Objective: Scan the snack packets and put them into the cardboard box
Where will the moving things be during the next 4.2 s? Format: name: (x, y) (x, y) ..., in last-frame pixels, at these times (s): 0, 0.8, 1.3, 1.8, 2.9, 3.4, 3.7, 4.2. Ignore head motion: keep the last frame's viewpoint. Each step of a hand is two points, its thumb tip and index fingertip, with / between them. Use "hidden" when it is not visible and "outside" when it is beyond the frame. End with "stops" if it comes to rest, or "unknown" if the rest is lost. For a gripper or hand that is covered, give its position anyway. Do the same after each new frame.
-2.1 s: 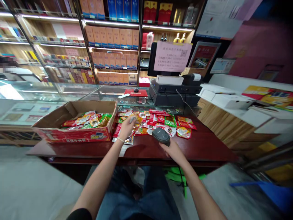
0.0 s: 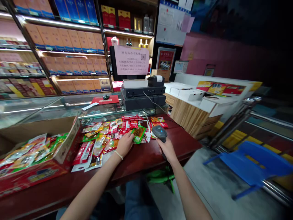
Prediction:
handheld barcode scanner: (159, 134) (149, 137) (140, 140) (136, 142) (128, 141) (166, 138) (177, 138) (176, 138)
large green snack packet: (139, 134) (133, 139) (122, 140) (122, 140) (50, 147) stops
left hand: (131, 140)/(133, 140) (128, 143)/(126, 135) (119, 142)/(118, 138) (120, 143)/(119, 139) (70, 140)/(74, 134) (137, 135)/(138, 130) (156, 133)/(156, 128) (155, 133)/(154, 132)
right hand: (156, 138)/(159, 140) (145, 143)/(149, 145) (138, 146)/(141, 142) (133, 150)/(135, 142) (125, 149)/(129, 143) (163, 144)/(166, 143) (174, 142)/(176, 143) (173, 143)/(175, 141)

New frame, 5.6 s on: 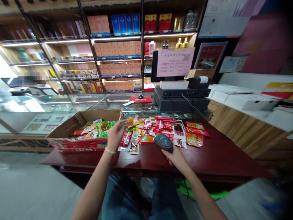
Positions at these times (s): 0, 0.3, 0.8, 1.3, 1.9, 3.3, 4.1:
handheld barcode scanner: (164, 142) (154, 142) (154, 140) (155, 140) (155, 140) (159, 142) (149, 139)
small orange snack packet: (130, 122) (97, 124) hidden hidden hidden hidden hidden
long red snack packet: (126, 139) (126, 139) (126, 139) (126, 139) (130, 138) (137, 131) (89, 133)
left hand: (126, 126)/(126, 122) (105, 127)/(103, 120) (131, 138)/(135, 133) (133, 142)/(134, 136) (134, 141)/(131, 135) (140, 134)/(137, 132) (101, 125)/(102, 122)
right hand: (162, 150)/(163, 143) (153, 148)/(154, 143) (152, 147)/(154, 143) (153, 146)/(155, 144) (154, 147)/(156, 145) (158, 150)/(159, 141) (147, 146)/(149, 139)

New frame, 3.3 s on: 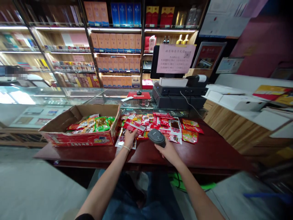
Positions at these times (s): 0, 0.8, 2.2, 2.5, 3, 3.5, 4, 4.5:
handheld barcode scanner: (157, 137) (147, 135) (187, 127) (185, 127) (162, 130) (155, 132) (160, 131) (155, 128)
long red snack packet: (135, 127) (86, 128) (86, 128) (86, 128) (86, 128) (86, 128) (86, 128) hidden
red snack packet: (158, 121) (158, 121) (158, 121) (155, 122) (137, 130) (140, 128) (140, 126) (100, 109)
left hand: (138, 129)/(134, 127) (98, 120)/(100, 117) (163, 121)/(161, 119) (156, 125)/(156, 121) (136, 129)/(137, 127) (137, 132)/(138, 127) (139, 129)/(138, 126) (96, 116)/(95, 112)
right hand: (156, 145)/(157, 137) (145, 141)/(147, 135) (184, 130)/(185, 132) (181, 131)/(184, 132) (160, 135)/(162, 131) (153, 139)/(154, 133) (157, 137)/(159, 131) (152, 134)/(154, 129)

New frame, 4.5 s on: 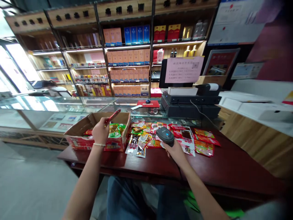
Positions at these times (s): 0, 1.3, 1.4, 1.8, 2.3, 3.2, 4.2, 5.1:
handheld barcode scanner: (165, 136) (199, 141) (199, 141) (197, 141) (177, 144) (174, 145) (164, 131) (165, 129)
red snack packet: (113, 116) (98, 134) (98, 134) (98, 134) (98, 134) (98, 134) hidden hidden
red and white snack packet: (179, 132) (179, 132) (173, 130) (167, 134) (151, 128) (152, 125) (108, 129) (108, 129)
left hand: (111, 123)/(110, 119) (172, 131)/(167, 127) (172, 133)/(166, 128) (164, 132)/(162, 131) (152, 134)/(150, 133) (147, 128)/(147, 125) (145, 129)/(147, 126) (146, 127)/(146, 126)
right hand: (162, 142)/(164, 138) (195, 145)/(197, 145) (195, 145)/(198, 146) (193, 146)/(196, 147) (174, 150)/(176, 145) (172, 153)/(174, 146) (161, 136)/(164, 138) (164, 134)/(166, 134)

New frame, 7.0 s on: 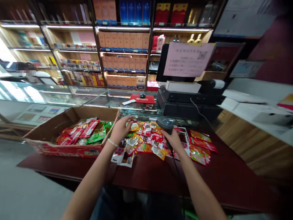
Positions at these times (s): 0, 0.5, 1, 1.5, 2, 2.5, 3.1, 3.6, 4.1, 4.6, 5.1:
handheld barcode scanner: (165, 125) (174, 125) (171, 127) (154, 135) (157, 134) (157, 133) (159, 131) (162, 129) (162, 130) (157, 134) (157, 134)
small yellow and white snack packet: (146, 129) (154, 126) (143, 127) (134, 126) (118, 122) (99, 117) (99, 126) stops
small clear and yellow snack packet: (135, 127) (135, 127) (135, 127) (135, 127) (135, 127) (135, 127) (135, 127) (137, 125) (145, 119) (143, 125) (143, 125)
left hand: (132, 122)/(133, 118) (153, 128)/(155, 125) (145, 125)/(144, 125) (135, 124)/(132, 127) unknown
right hand: (161, 130)/(164, 133) (170, 129)/(172, 133) (167, 131)/(170, 132) (153, 141)/(155, 136) (154, 139)/(156, 138) (153, 139)/(156, 139) (155, 136)/(158, 137) (159, 134)/(162, 136) (159, 134)/(161, 135) (155, 139)/(157, 133) (155, 140)/(156, 136)

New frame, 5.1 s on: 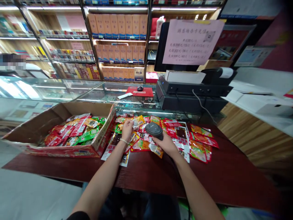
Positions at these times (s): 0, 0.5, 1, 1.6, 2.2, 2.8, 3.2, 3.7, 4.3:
handheld barcode scanner: (154, 131) (155, 129) (142, 135) (154, 148) (158, 148) (161, 146) (156, 150) (162, 145) (154, 144)
small clear and yellow snack packet: (138, 122) (109, 110) (46, 148) (46, 148) (46, 148) (46, 148) (46, 148) (46, 148) hidden
clear packet of dark snack: (112, 145) (112, 145) (112, 145) (112, 145) (127, 148) (133, 141) (136, 144) (115, 126) (54, 140)
left hand: (135, 121)/(133, 122) (107, 112)/(106, 109) (88, 131)/(91, 125) (131, 154)/(133, 146) (132, 152)/(126, 137) (131, 136)/(132, 133) (133, 140)/(135, 138) (111, 127)/(112, 117) (90, 127)/(94, 121)
right hand: (152, 138)/(154, 132) (150, 135)/(152, 134) (137, 144)/(140, 137) (148, 157)/(153, 155) (153, 156)/(157, 154) (156, 154)/(160, 146) (153, 158)/(155, 150) (156, 154)/(160, 148) (150, 153)/(154, 146)

